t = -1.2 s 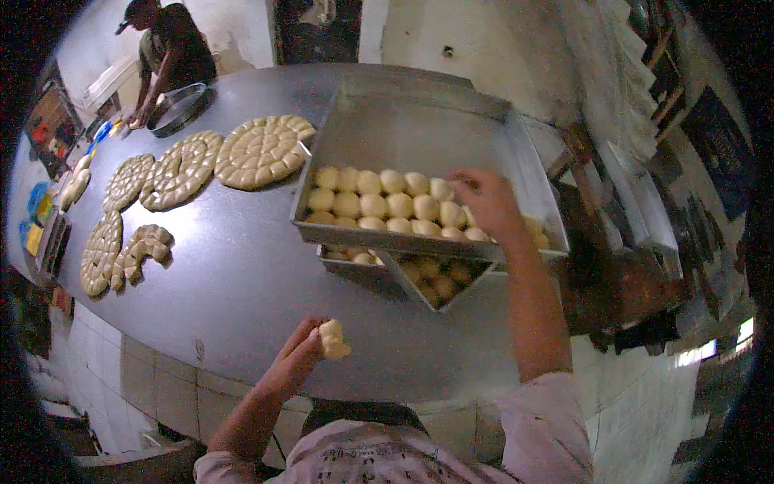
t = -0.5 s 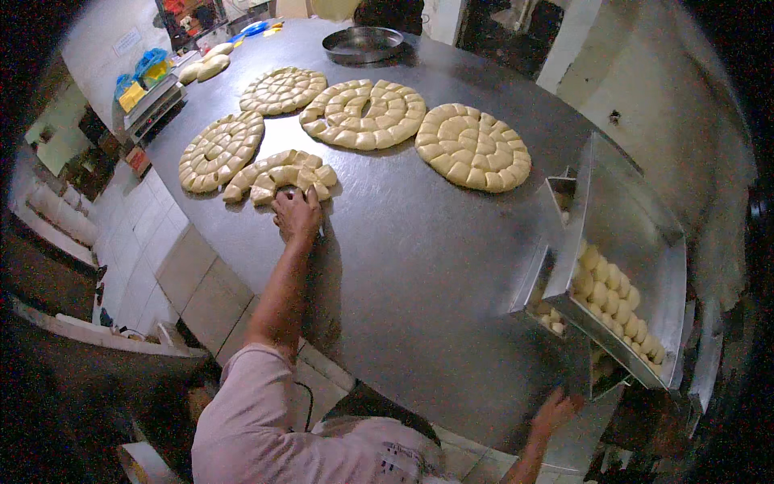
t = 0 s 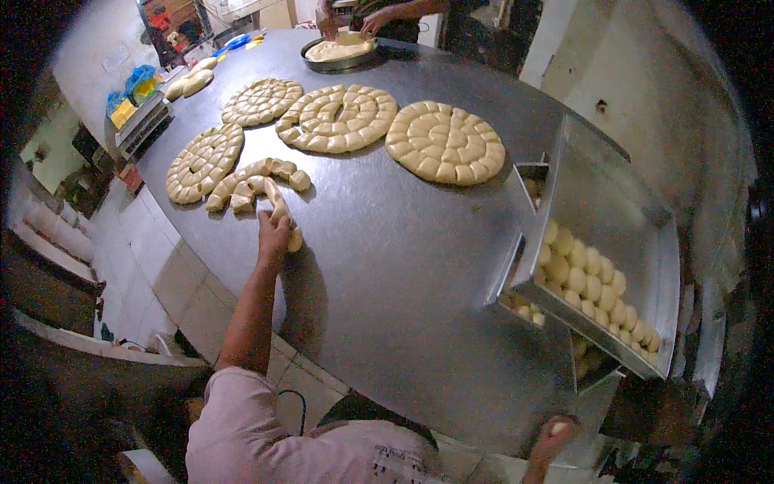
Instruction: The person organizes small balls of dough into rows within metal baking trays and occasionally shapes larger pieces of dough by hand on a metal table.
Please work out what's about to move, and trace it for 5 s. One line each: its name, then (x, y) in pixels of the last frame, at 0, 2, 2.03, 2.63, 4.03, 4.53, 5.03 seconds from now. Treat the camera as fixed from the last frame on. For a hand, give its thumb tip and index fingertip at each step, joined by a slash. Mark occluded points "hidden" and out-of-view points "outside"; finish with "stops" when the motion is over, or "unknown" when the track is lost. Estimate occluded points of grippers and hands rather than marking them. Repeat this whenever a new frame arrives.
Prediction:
small dough ball: (558, 427) (659, 318) stops
small dough ball: (291, 236) (609, 424) (611, 418) (663, 323) stops
small dough ball: (278, 208) (319, 269) (334, 273) (570, 417) (510, 426) (572, 406) (547, 424)
left hand: (285, 215)/(277, 210) (338, 261)/(339, 255) (357, 268)/(354, 261) (641, 270)/(634, 260) (314, 164)/(292, 159) (297, 182)/(294, 178) (400, 296)/(404, 283)
right hand: (554, 415)/(565, 407) (573, 402)/(584, 402) (572, 398)/(583, 397) (578, 423)/(588, 412) (523, 397)/(537, 392) (572, 398)/(579, 399) (560, 422)/(573, 413)

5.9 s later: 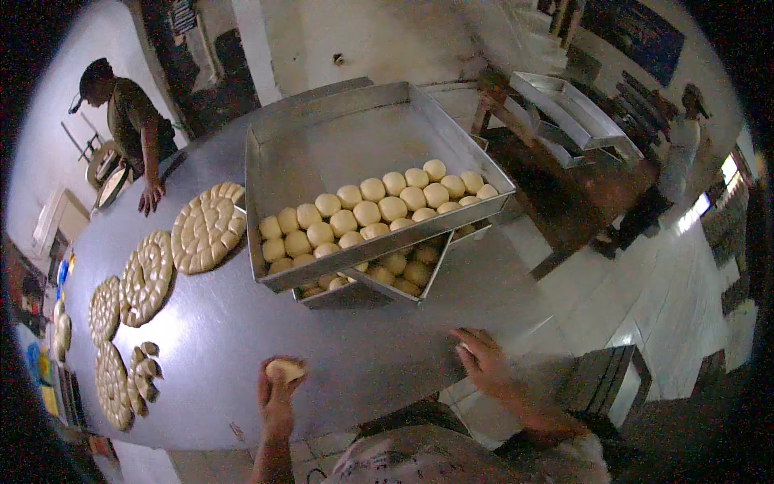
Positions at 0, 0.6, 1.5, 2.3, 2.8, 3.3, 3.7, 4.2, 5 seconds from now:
small dough ball: (466, 350) (476, 274) (468, 140) (449, 169) stops
small dough ball: (285, 370) (305, 383) (322, 370) (442, 313) (471, 321) (474, 237) (467, 134) hidden hidden
left hand: (294, 372)/(290, 365) (324, 384)/(310, 379) (343, 364)/(335, 362) (323, 353)/(341, 349) (445, 141)/(432, 144) (456, 144)/(447, 115) (242, 369)/(246, 365) (165, 420)/(165, 422) (97, 355)/(85, 358)
right hand: (456, 351)/(451, 332) (470, 282)/(479, 272) (495, 121)/(492, 113) (436, 319)/(444, 303) (462, 307)/(466, 297) (465, 291)/(467, 277) (469, 145)/(467, 122) (251, 366)/(237, 341) (308, 380)/(291, 357)

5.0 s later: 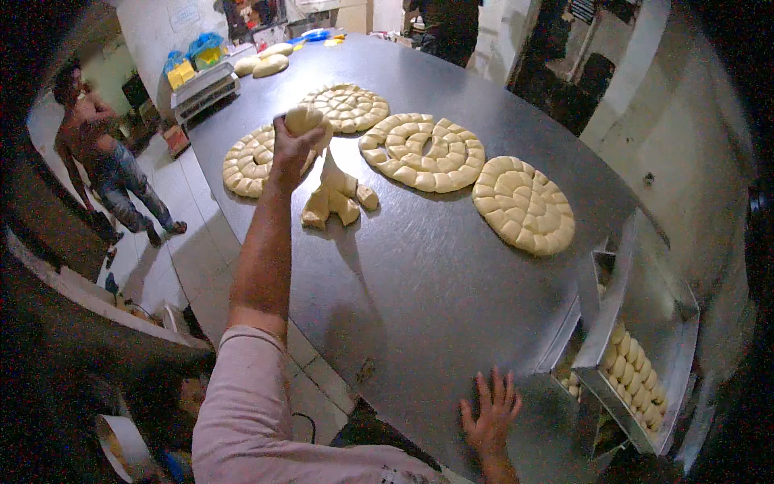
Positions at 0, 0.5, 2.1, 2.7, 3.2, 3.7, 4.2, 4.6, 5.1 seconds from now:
small dough ball: (319, 131) (538, 398) (695, 397) (627, 308) stops
small dough ball: (307, 121) (513, 386) (469, 382) (523, 463) (538, 483) (589, 460) (715, 372) hidden hidden
small dough ball: (294, 120) (497, 364) (453, 370) (492, 433) (477, 404) (483, 415) (468, 400) (508, 426) (538, 474)
left hand: (323, 135)/(300, 116) (522, 394)/(529, 376) (479, 396)/(484, 374) (504, 439)/(514, 431) (504, 430)/(508, 416) (512, 431)/(506, 425) (500, 416)/(492, 407) (488, 409)/(496, 398) (328, 208)/(313, 203)
right hand: (467, 404)/(483, 379) (538, 407)/(555, 378) (688, 397)/(705, 388) (531, 479)/(550, 459) (554, 474)/(568, 469) (584, 457)/(589, 457) (698, 376)/(709, 366) (529, 424)/(539, 398) (558, 458)/(565, 458)

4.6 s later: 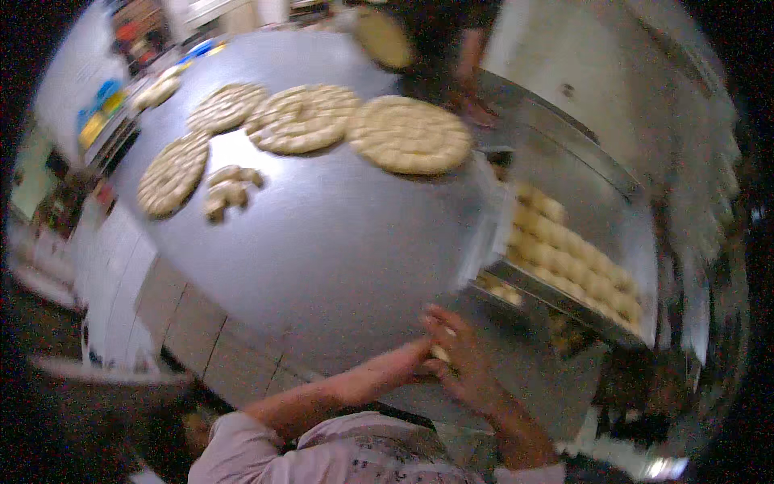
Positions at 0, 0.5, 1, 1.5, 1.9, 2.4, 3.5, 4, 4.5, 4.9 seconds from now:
small dough ball: (440, 353) (513, 396) (552, 417) (616, 364) (676, 288) (563, 226) stops
small dough ball: hidden hidden (155, 285) (217, 272) (426, 350) (437, 379) (569, 367) (571, 397) (577, 238) (577, 238)
small dough ball: hidden (227, 205) (147, 275) (190, 242) (359, 340) (402, 363) (387, 343) (397, 345) (386, 332) (517, 421)
left hand: (399, 339)/(411, 327) (221, 203)/(209, 204) (143, 275)/(144, 267) (243, 303)/(205, 272) (435, 387)/(435, 355) (417, 376)/(431, 366) (453, 368)/(441, 365) (449, 370)/(441, 360) (410, 344)/(406, 329) (306, 253)/(306, 246)
right hand: (450, 344)/(448, 313) (534, 375)/(544, 372) (550, 408)/(562, 400) (553, 387)/(564, 379) (671, 299)/(686, 290) (456, 382)/(465, 347) (563, 366)/(576, 360) (575, 394)/(583, 384) (608, 225)/(605, 214) (501, 419)/(517, 403)

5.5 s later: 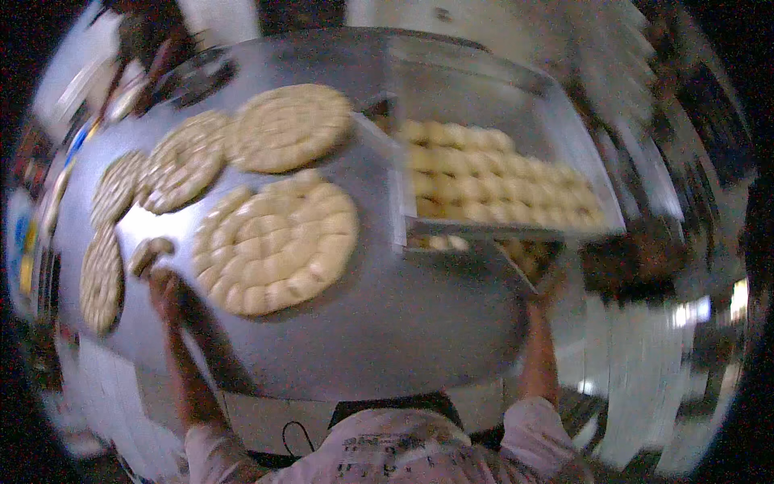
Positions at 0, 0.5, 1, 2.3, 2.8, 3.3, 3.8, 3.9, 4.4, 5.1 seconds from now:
small dough ball: (528, 319) (534, 305) (628, 175) (492, 146) stops
small dough ball: hidden (242, 324) (359, 332) (528, 279) (561, 309) (513, 151) stops
small dough ball: hidden (231, 307) (341, 329) (426, 348) (399, 343) (387, 339) (517, 303) (521, 306) (543, 320) (561, 304)
small dough ball: hidden hidden hidden hidden hidden hidden (136, 273) (136, 273) (151, 251) (283, 313)
small dough ball: hidden hidden hidden hidden hidden hidden (130, 282) (130, 282) (154, 263) (291, 330)
small dough ball: hidden hidden hidden hidden hidden hidden (122, 294) (122, 294) (156, 277) (303, 363)
left hand: (171, 278)/(168, 273) (254, 316)/(232, 292) (369, 340)/(347, 313) (438, 360)/(433, 342) (427, 359)/(410, 352) (399, 345)/(393, 327) (163, 287)/(162, 290) (144, 285)/(144, 294) (163, 266)/(156, 261) (242, 333)/(229, 314)
right hand: (523, 293)/(532, 281) (530, 297)/(537, 286) (624, 191)/(632, 181) (526, 283)/(533, 278) (569, 308)/(567, 296) (536, 185)/(530, 170) (517, 299)/(521, 295) (488, 298)/(496, 290) (538, 308)/(544, 304) (572, 302)/(569, 288)

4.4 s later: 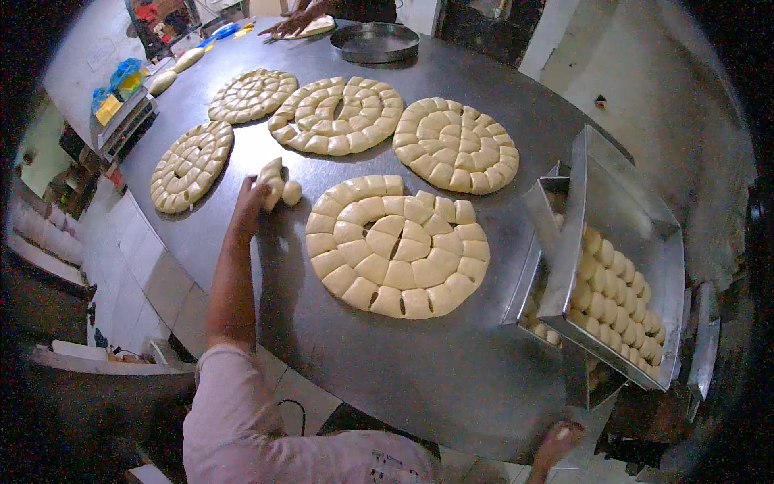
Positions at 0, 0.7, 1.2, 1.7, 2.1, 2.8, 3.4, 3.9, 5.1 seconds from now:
small dough ball: (562, 432) (589, 426) (649, 297) stops
small dough ball: (275, 168) (431, 328) (544, 426) (562, 416) (579, 392) (572, 407) (654, 296) stops
small dough ball: (272, 181) (455, 355) (589, 456) (502, 412) (539, 432) (576, 438) (574, 444) (553, 446) (643, 403)
small dough ball: (269, 196) (452, 392) (592, 461) (503, 417) (549, 432) (581, 437) (576, 454) (500, 399) (532, 427)
left hand: (270, 187)/(264, 178) (360, 317)/(351, 289) (492, 432)/(502, 415) (425, 391)/(428, 363) (460, 395)/(479, 370) (502, 411)/(507, 395) (480, 404)/(483, 393) (419, 344)/(427, 344) (474, 399)/(464, 398)
right hand: (566, 420)/(573, 419) (598, 429)/(602, 416) (659, 347)/(664, 334) (576, 398)/(590, 392) (573, 396)/(578, 396) (578, 406)/(590, 399) (683, 299)/(681, 294) (527, 441)/(538, 427) (637, 400)/(639, 391)

